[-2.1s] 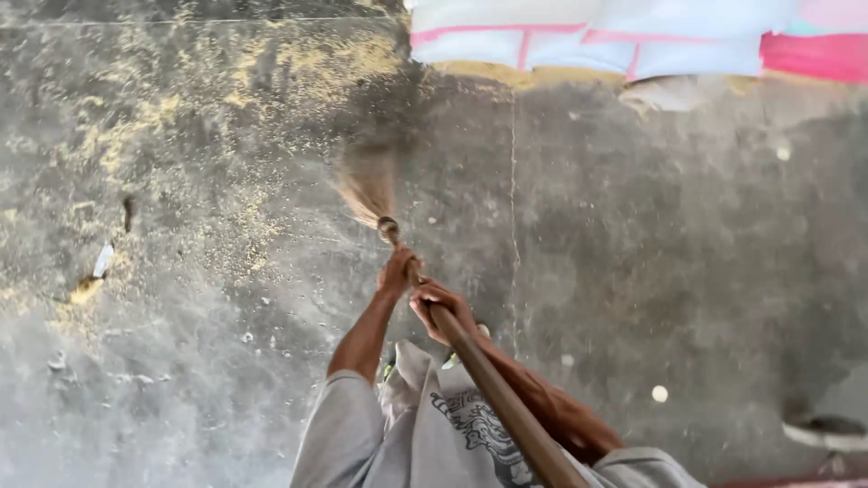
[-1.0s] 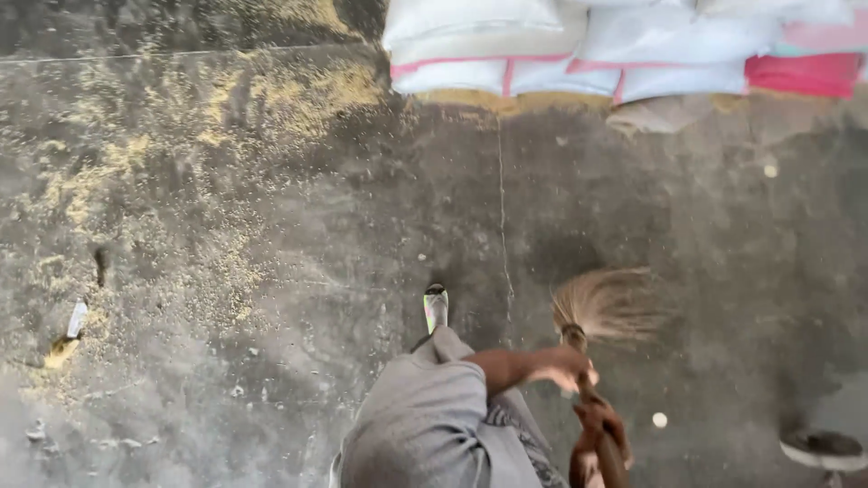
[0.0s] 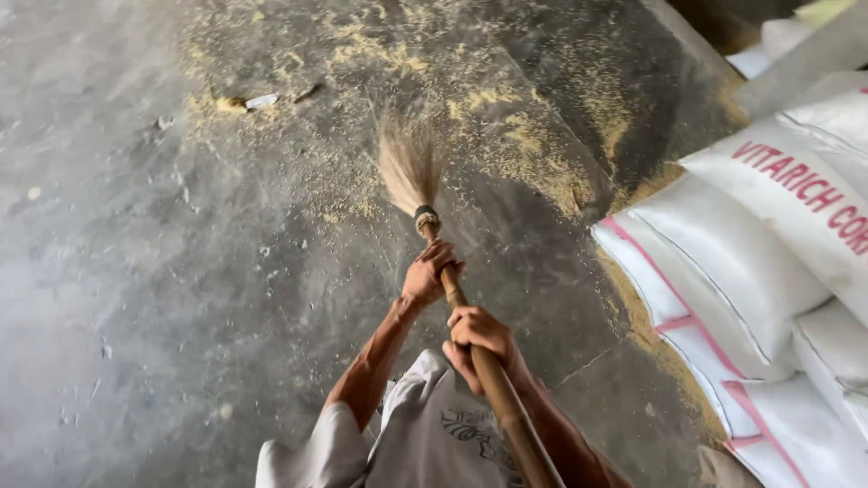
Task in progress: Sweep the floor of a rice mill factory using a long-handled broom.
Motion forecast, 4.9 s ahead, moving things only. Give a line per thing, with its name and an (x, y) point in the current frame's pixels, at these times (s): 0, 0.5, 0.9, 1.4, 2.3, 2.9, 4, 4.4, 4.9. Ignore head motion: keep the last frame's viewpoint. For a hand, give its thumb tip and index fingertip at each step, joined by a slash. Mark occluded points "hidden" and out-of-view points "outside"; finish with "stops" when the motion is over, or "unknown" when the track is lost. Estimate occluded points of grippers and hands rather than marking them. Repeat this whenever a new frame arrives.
long-handled straw broom: (439, 258) (421, 371) (476, 399) (638, 300) (316, 283) (316, 400) (387, 318) (472, 239) (402, 180)
left hand: (461, 265)/(453, 257) (436, 354)/(426, 359) (476, 380)/(465, 379) (626, 298)/(630, 292) (395, 239)/(401, 241) (333, 388)/(329, 386) (415, 319)/(416, 326) (478, 247)/(475, 239) (430, 199)/(425, 197)
right hand: (449, 337)/(465, 341) (529, 437)/(540, 425) (572, 451)/(559, 430) (686, 339)/(693, 345) (337, 294)/(337, 294) outside (393, 346)/(393, 340) (468, 243)/(475, 236) (391, 207)/(397, 201)

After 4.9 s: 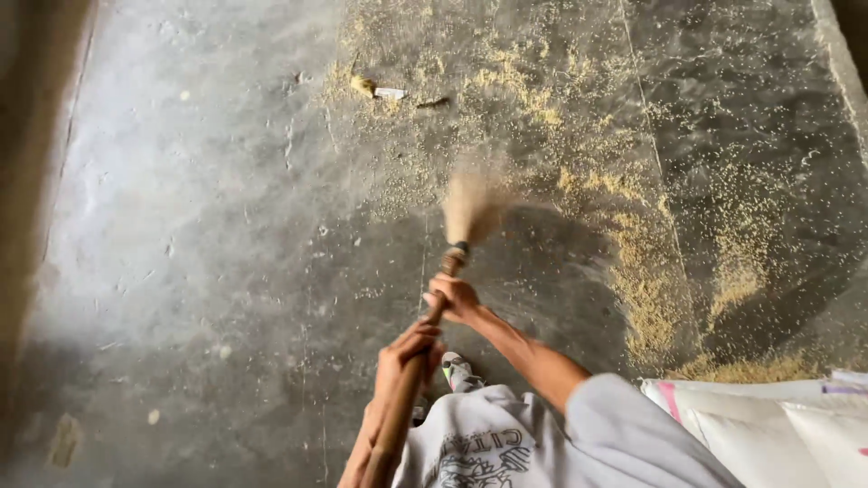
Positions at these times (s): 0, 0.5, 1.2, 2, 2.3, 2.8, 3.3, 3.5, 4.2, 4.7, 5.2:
long-handled straw broom: (442, 291) (287, 362) (447, 322) (317, 288) (229, 364) (309, 312) (508, 243) (486, 199) (288, 263) (429, 205) (387, 151)
left hand: (446, 351)/(442, 346) (298, 390)/(295, 390) (459, 364)/(460, 352) (323, 342)/(329, 330) (242, 398)/(234, 395) (323, 345)/(320, 338) (491, 283)/(506, 272) (476, 240)/(488, 225) (300, 270)/(295, 268) (415, 241)/(426, 229) (367, 189)/(377, 175)
right hand: (426, 298)/(436, 295) (291, 396)/(296, 386) (440, 325)/(443, 321) (307, 309)/(319, 297) (240, 395)/(245, 387) (316, 338)/(317, 334) (494, 244)/(502, 243) (466, 208)/(474, 208) (299, 290)/(302, 285) (415, 212)/(422, 211) (378, 164)/(387, 164)

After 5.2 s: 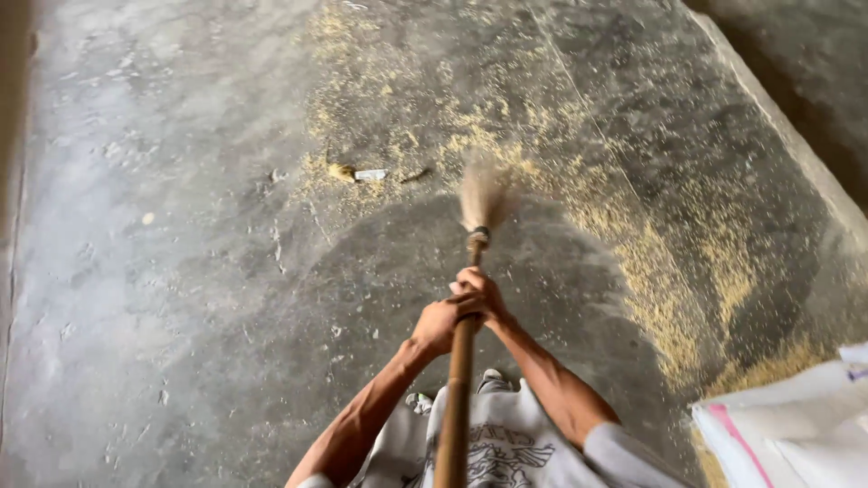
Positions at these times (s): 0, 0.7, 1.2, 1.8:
long-handled straw broom: (472, 278) (306, 402) (449, 256) (477, 172)
left hand: (477, 328)/(484, 312) (340, 429)/(337, 434) (481, 299)/(472, 287) (503, 215)/(491, 208)
right hand: (454, 286)/(462, 284) (313, 431)/(317, 418) (440, 278)/(447, 274) (460, 187)/(467, 183)

